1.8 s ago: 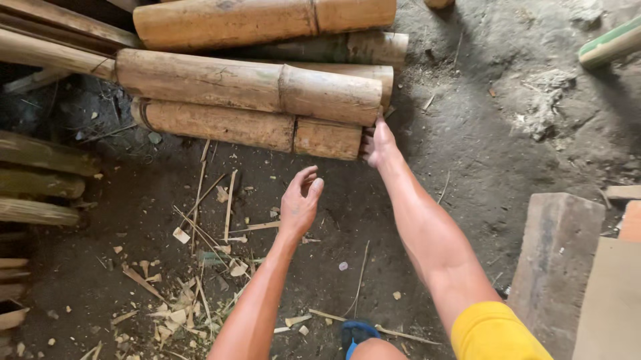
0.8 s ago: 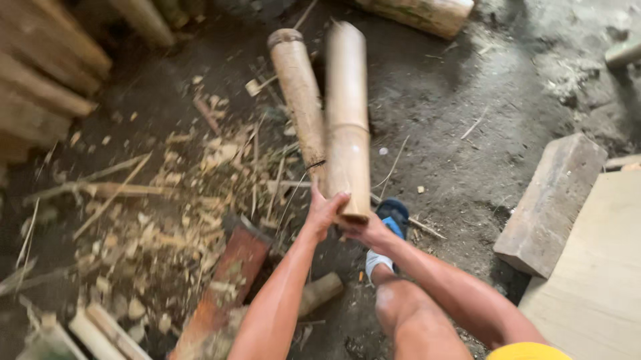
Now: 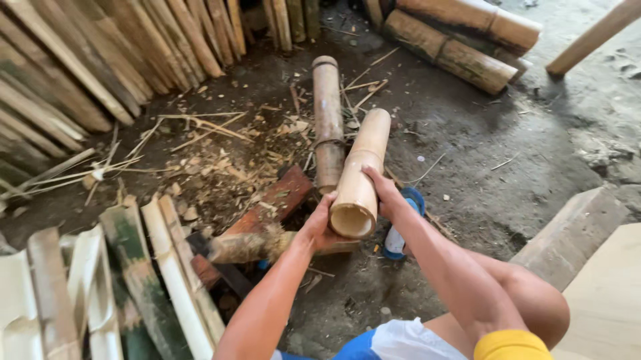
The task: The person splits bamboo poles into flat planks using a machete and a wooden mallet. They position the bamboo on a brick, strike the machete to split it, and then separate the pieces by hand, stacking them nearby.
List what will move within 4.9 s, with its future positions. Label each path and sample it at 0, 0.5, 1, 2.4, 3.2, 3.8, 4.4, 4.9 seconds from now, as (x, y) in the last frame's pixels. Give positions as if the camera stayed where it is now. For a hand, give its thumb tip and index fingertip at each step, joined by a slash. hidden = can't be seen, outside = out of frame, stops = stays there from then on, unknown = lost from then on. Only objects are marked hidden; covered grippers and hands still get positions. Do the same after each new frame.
large tan bamboo tube: (363, 170) (272, 137) (126, 183) (30, 248) (110, 231) (107, 235) (103, 239) (108, 235)
blue-handled machete: (228, 272) (228, 272) (228, 272) (281, 222) (320, 216) (208, 236) (170, 190) (235, 235)
frayed wooden club mallet: (275, 245) (275, 245) (275, 245) (315, 216) (358, 197) (413, 214) stops
left hand: (334, 192)/(359, 202) (267, 178)/(246, 156) (174, 228)/(127, 210) (166, 266)/(97, 271) (188, 256)/(113, 259) (165, 250)/(68, 272) (168, 248)/(75, 276) (173, 248)/(80, 271)
right hand: (362, 167)/(356, 176) (284, 212)/(302, 163) (241, 223)/(248, 202) (306, 245)/(318, 235) (327, 225)/(331, 229) (259, 273)/(257, 247) (236, 249)/(239, 227) (263, 247)/(268, 234)

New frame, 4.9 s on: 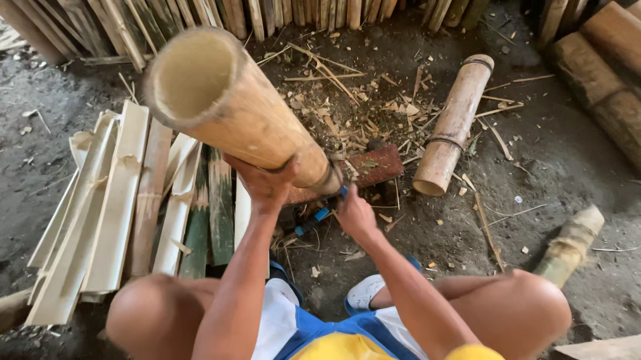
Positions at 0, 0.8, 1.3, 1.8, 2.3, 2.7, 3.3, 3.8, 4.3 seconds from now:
large tan bamboo tube: (250, 122) (249, 129) (247, 119) (252, 117) (231, 132) (230, 134) (219, 121) (206, 129) (223, 115)
blue-handled machete: (335, 175) (349, 184) (344, 143) (319, 137) (352, 187) (329, 188) (312, 151) (302, 179) (308, 159)
left hand: (296, 157)/(225, 140) (288, 162)/(220, 134) (288, 166)/(216, 128) (289, 163)/(226, 132) (271, 172)/(203, 144) (270, 162)/(201, 141) (256, 160)/(203, 136) (258, 155)/(195, 147) (277, 155)/(212, 142)
right hand: (343, 199)/(352, 190) (348, 201)/(360, 198) (349, 194)/(355, 186) (329, 185)/(339, 175) (359, 219)/(368, 212) (341, 208)/(347, 213) (338, 210)/(337, 220) (331, 219)/(333, 224) (335, 211)/(338, 223)

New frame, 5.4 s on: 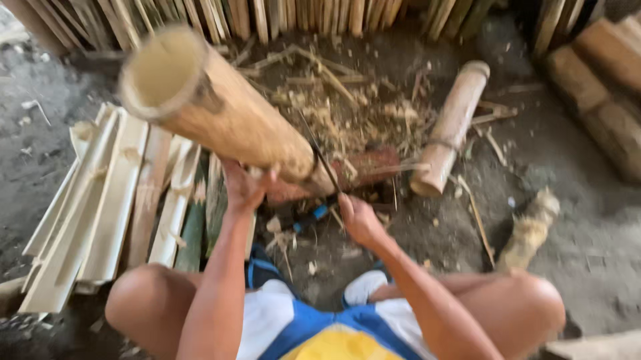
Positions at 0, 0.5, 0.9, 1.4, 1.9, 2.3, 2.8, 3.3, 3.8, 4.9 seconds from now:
large tan bamboo tube: (232, 118) (231, 147) (233, 142) (236, 156) (231, 148) (232, 148) (225, 142) (235, 139) (245, 145) (225, 150)
blue-handled machete: (322, 160) (347, 194) (327, 175) (336, 189) (325, 177) (340, 182) (331, 187) (339, 179) (355, 185) (335, 185)
left hand: (270, 178)/(235, 151) (285, 172)/(225, 165) (285, 174)/(239, 147) (233, 181)/(257, 167) (277, 183)/(252, 156) (276, 189)/(250, 153) (224, 169)/(250, 156) (224, 167)/(262, 151) (235, 162)/(261, 154) (240, 168)/(248, 160)
right hand: (341, 197)/(344, 211) (353, 216)/(356, 233) (337, 217)/(345, 210) (342, 227)/(350, 221) (336, 217)/(343, 217) (348, 216)/(357, 216) (335, 217)/(343, 210) (345, 219)/(353, 214) (365, 221)/(370, 213) (342, 226)/(351, 221)

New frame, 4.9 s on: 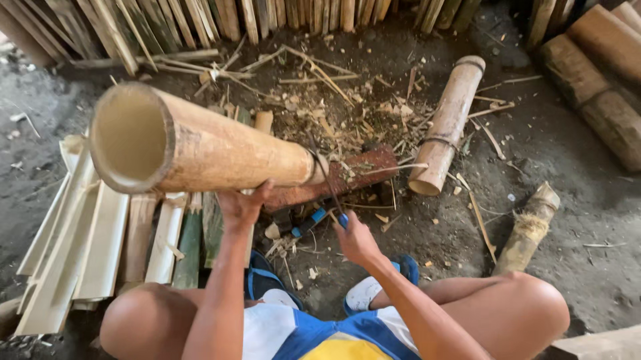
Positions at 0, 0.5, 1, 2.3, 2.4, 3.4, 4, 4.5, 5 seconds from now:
large tan bamboo tube: (215, 152) (217, 142) (220, 137) (230, 142) (222, 144) (217, 138) (222, 141) (218, 155) (207, 137)
blue-handled machete: (330, 185) (328, 181) (337, 185) (349, 187) (354, 191) (309, 168) (315, 171) (319, 198) (367, 200)
left hand: (231, 171)/(240, 162) (269, 183)/(253, 155) (282, 178)/(216, 150) (273, 182)/(236, 147) (271, 175)/(228, 150) (262, 181)/(236, 147) (278, 180)/(251, 157) (222, 182)/(245, 170) (236, 161)/(220, 151)
right hand: (337, 226)/(346, 221) (340, 227)/(348, 224) (347, 226)/(358, 223) (361, 225)/(368, 224) (363, 225)/(373, 225) (325, 220)/(333, 218) (331, 229)/(338, 225) (334, 233)/(340, 229) (360, 222)/(377, 211)

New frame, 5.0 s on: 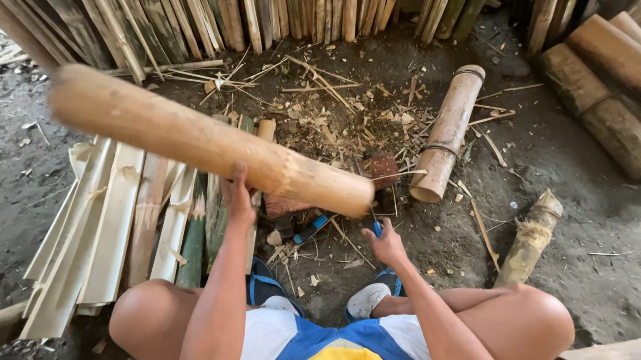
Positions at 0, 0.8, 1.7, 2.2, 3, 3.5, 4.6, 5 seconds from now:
large tan bamboo tube: (215, 145) (325, 130) (312, 104) (304, 99) (299, 95) (294, 95) (320, 110) (310, 83)
blue-handled machete: (371, 208) (354, 111) (355, 171) (338, 152) (328, 136) (322, 132) (329, 149) (347, 143)
frayed wooden club mallet: (530, 238) (530, 238) (530, 238) (530, 238) (530, 238) (530, 238) (507, 258) (578, 137)
left hand: (243, 168)/(227, 159) (334, 153)/(314, 125) (315, 105)/(295, 90) (304, 88)/(284, 77) (293, 74)/(245, 48) (333, 179)/(353, 189) (328, 167)/(354, 185) (349, 155)/(369, 174)
right hand: (364, 230)/(381, 220) (351, 168)/(364, 140) (373, 234)/(369, 208) (360, 216)/(356, 190) (351, 197)/(351, 190) (347, 195)/(363, 184) (467, 295)/(492, 301) (543, 232)/(548, 209)

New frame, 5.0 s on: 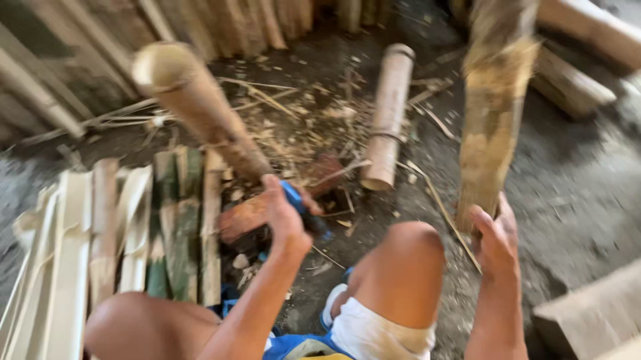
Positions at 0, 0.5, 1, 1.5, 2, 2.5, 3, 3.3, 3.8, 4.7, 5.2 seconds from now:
large tan bamboo tube: (208, 115) (195, 132) (209, 123) (220, 95) (218, 104) (216, 123) (230, 109) (222, 98) (243, 104) (244, 105) (238, 103)
blue-handled machete: (260, 165) (246, 159) (228, 177) (206, 130) (213, 161) (202, 177) (224, 169) (221, 182) (235, 179) (239, 190) (240, 183)
frayed wooden club mallet: (493, 105) (263, 48) (214, 74) outside (243, 27) (195, 116) outside (203, 125) (225, 120) (211, 144) (267, 90)
left hand: (264, 177)/(293, 190) (265, 191)/(297, 200) (251, 199)/(259, 222) (213, 192)/(203, 184) (219, 219)/(207, 214) (201, 229)/(192, 227) (220, 222)/(205, 214) (221, 220)/(211, 216) (231, 220)/(218, 206) (241, 232)/(232, 229) (239, 229)/(230, 224)
right hand: (472, 210)/(478, 183) (284, 124)/(305, 38) (290, 156)/(291, 84) (260, 97)/(265, 11) (248, 74)/(269, 16) (268, 178)/(264, 121) (255, 46)/outside (252, 183)/(266, 133) (273, 174)/(280, 123) (252, 198)/(264, 151) (266, 178)/(272, 133)

